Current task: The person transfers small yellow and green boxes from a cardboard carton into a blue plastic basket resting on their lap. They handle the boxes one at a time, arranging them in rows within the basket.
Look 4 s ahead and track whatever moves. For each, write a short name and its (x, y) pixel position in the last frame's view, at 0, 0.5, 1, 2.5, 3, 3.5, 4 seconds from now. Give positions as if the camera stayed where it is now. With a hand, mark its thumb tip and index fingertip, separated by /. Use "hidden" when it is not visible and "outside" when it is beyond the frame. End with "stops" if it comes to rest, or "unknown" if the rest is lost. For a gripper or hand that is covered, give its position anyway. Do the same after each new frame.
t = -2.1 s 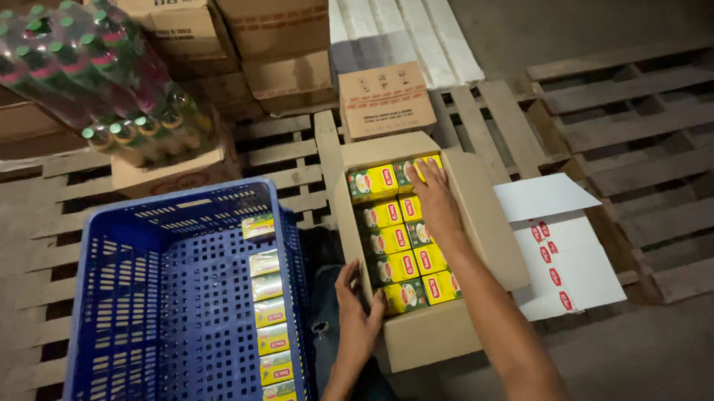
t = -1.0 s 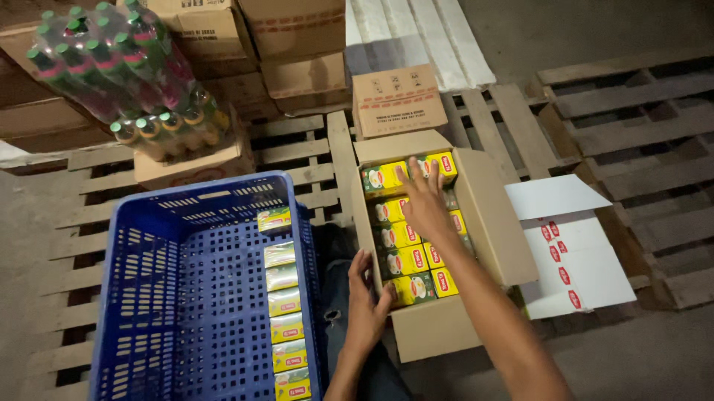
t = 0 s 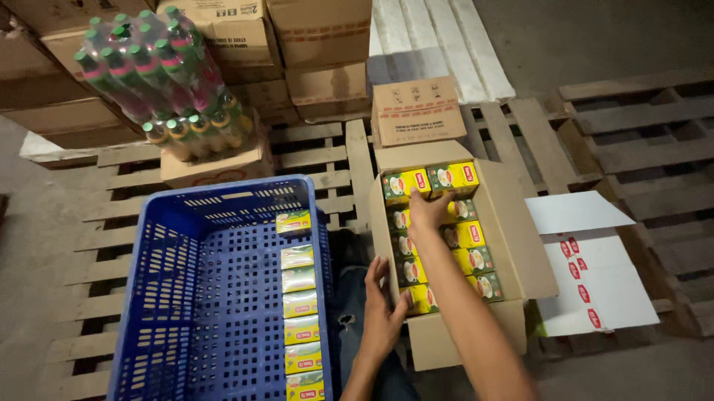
yellow and green tea box: (293, 222) (293, 222) (293, 222) (279, 227) (282, 281) (392, 297) (439, 215)
left hand: (405, 294)/(379, 260) (407, 295)/(381, 261) (392, 300)/(375, 272) (280, 243)/(267, 220) (272, 284)/(253, 265) (391, 300)/(370, 260) (414, 290)/(393, 251)
right hand: (414, 190)/(455, 193) (421, 184)/(463, 187) (391, 221)/(385, 216) (304, 295)/(311, 276) (310, 299)/(321, 272) (407, 321)/(401, 280) (442, 232)/(443, 197)

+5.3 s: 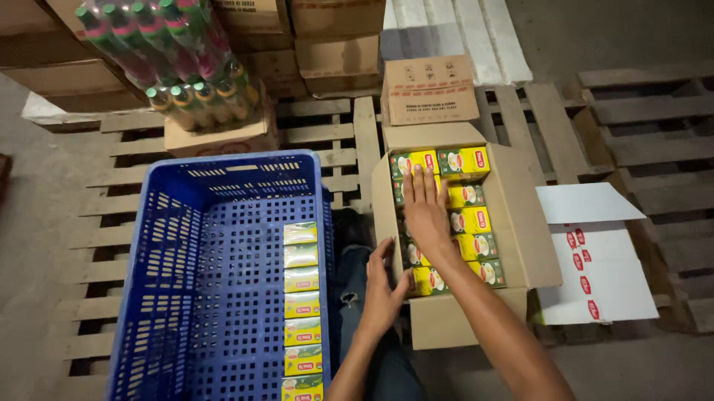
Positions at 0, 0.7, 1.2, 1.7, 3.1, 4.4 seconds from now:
yellow and green tea box: (300, 233) (300, 233) (300, 233) (300, 233) (283, 245) (475, 204)
left hand: (408, 274)/(390, 241) (404, 273)/(389, 245) (339, 332)/(339, 311) (273, 286)/(270, 275) (276, 247)/(249, 226) (428, 287)/(410, 239)
right hand: (409, 203)/(407, 172) (422, 209)/(405, 175) (340, 263)/(330, 252) (314, 271)/(326, 251) (302, 278)/(315, 248) (484, 228)/(476, 188)

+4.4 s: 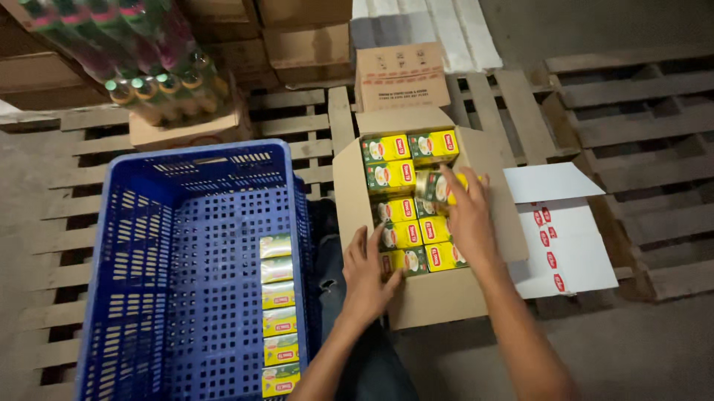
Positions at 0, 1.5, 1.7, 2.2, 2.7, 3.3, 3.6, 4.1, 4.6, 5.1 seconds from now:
yellow and green tea box: (444, 186) (440, 170) stops
yellow and green tea box: (276, 246) (276, 246) (276, 246) (276, 246) (276, 246) (289, 245) (278, 239) (241, 240) (318, 269) (395, 245)
left hand: (400, 269)/(381, 223) (401, 270)/(378, 232) (399, 273)/(375, 235) (324, 296)/(303, 264) (252, 271)/(245, 257) (273, 246)/(281, 229) (272, 259)/(265, 231) (230, 249)/(227, 235) (295, 268)/(296, 240) (367, 261)/(350, 219)
right hand: (454, 209)/(444, 170) (445, 189)/(427, 148) (447, 191)/(429, 150) (339, 255)/(334, 243) (299, 262)/(301, 248) (302, 256)/(304, 245) (299, 258)/(300, 247) (300, 262)/(297, 252) (324, 298)/(340, 246) (409, 266)/(405, 221)

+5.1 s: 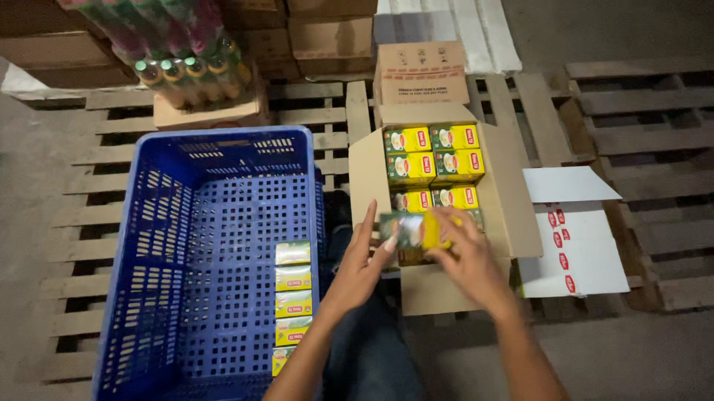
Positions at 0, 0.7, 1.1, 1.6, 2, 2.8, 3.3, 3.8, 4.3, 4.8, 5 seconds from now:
yellow and green tea box: (417, 229) (417, 194) stops
yellow and green tea box: (292, 253) (292, 253) (292, 253) (292, 253) (292, 253) (292, 253) (292, 253) (307, 245) (283, 231) (277, 266) (323, 275)
left hand: (391, 242)/(375, 202) (401, 249)/(389, 216) (402, 250)/(390, 218) (401, 249)/(391, 217) (399, 252)/(384, 219) (266, 308)/(255, 296) (280, 272)/(276, 251) (292, 255)/(294, 227) (286, 250)/(269, 231) (278, 293)/(257, 263) (319, 308)/(301, 271)
right hand: (430, 252)/(428, 207) (421, 211)/(418, 179) (415, 214)/(419, 176) (413, 213)/(410, 173) (413, 213)/(409, 173) (326, 252)/(315, 236) (321, 255)/(316, 243) (316, 248)/(312, 237) (313, 246)/(310, 245) (337, 257)/(332, 240) (348, 298)/(354, 244)

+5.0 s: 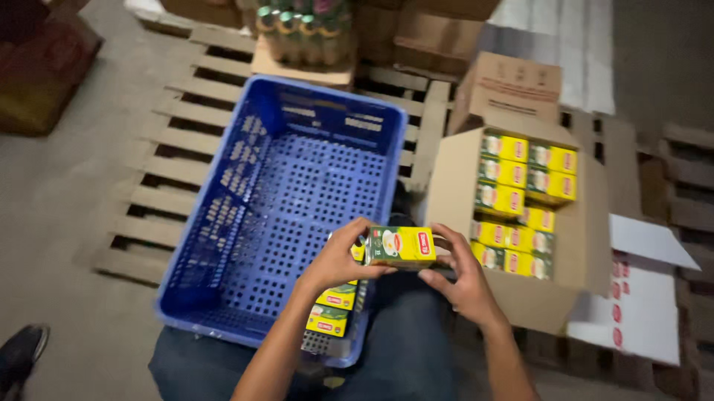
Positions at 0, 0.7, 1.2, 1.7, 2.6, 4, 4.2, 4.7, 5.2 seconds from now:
yellow and green tea box: (400, 245) (495, 251) (558, 214) (542, 210) (549, 212) stops
yellow and green tea box: (351, 252) (351, 252) (351, 252) (351, 252) (351, 252) (351, 252) (345, 247) (341, 220) (359, 208)
left hand: (391, 272)/(382, 234) (490, 263)/(489, 222) (492, 264)/(489, 221) (491, 264)/(486, 223) (489, 268)/(481, 221) (315, 255)/(318, 235) (327, 257)/(335, 231) (336, 226)/(331, 210) (344, 208)/(334, 182)
right hand: (419, 272)/(433, 226) (500, 279)/(512, 242) (560, 233)/(575, 199) (543, 223)/(551, 193) (503, 218)/(529, 178) (399, 228)/(407, 210) (399, 225)/(403, 211) (399, 223)/(402, 211) (396, 225)/(410, 189)

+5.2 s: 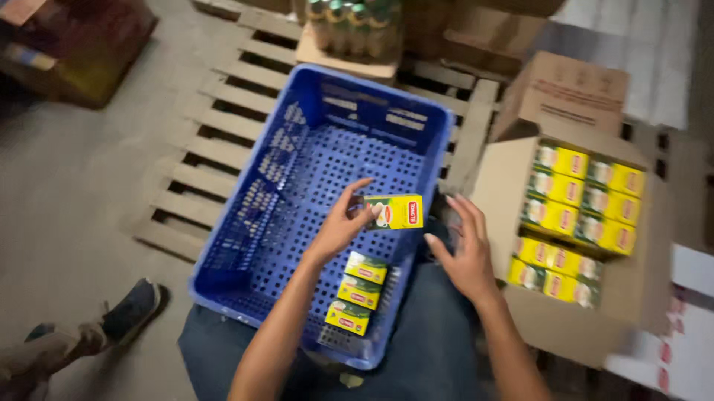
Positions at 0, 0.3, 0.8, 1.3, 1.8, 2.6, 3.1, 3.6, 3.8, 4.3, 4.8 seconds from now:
yellow and green tea box: (394, 212) (487, 243) (584, 256) (544, 243) (540, 243) (538, 244) stops
yellow and green tea box: (366, 268) (366, 268) (366, 268) (366, 268) (366, 268) (366, 268) (366, 268) (366, 268) (362, 270) (363, 263) (362, 245)
left hand: (378, 210)/(370, 181) (457, 233)/(455, 194) (519, 276)/(513, 224) (512, 279)/(509, 230) (510, 277)/(509, 233) (509, 279)/(509, 237) (400, 246)/(402, 227) (348, 281)/(354, 252) (350, 281)/(359, 251) (349, 280)/(364, 252) (356, 253)/(350, 243)
right hand: (431, 234)/(451, 198) (475, 267)/(492, 221) (571, 276)/(590, 242) (529, 256)/(540, 227) (523, 252)/(535, 219) (525, 273)/(544, 213) (527, 255)/(522, 207) (426, 255)/(420, 242) (422, 251)/(416, 240) stops

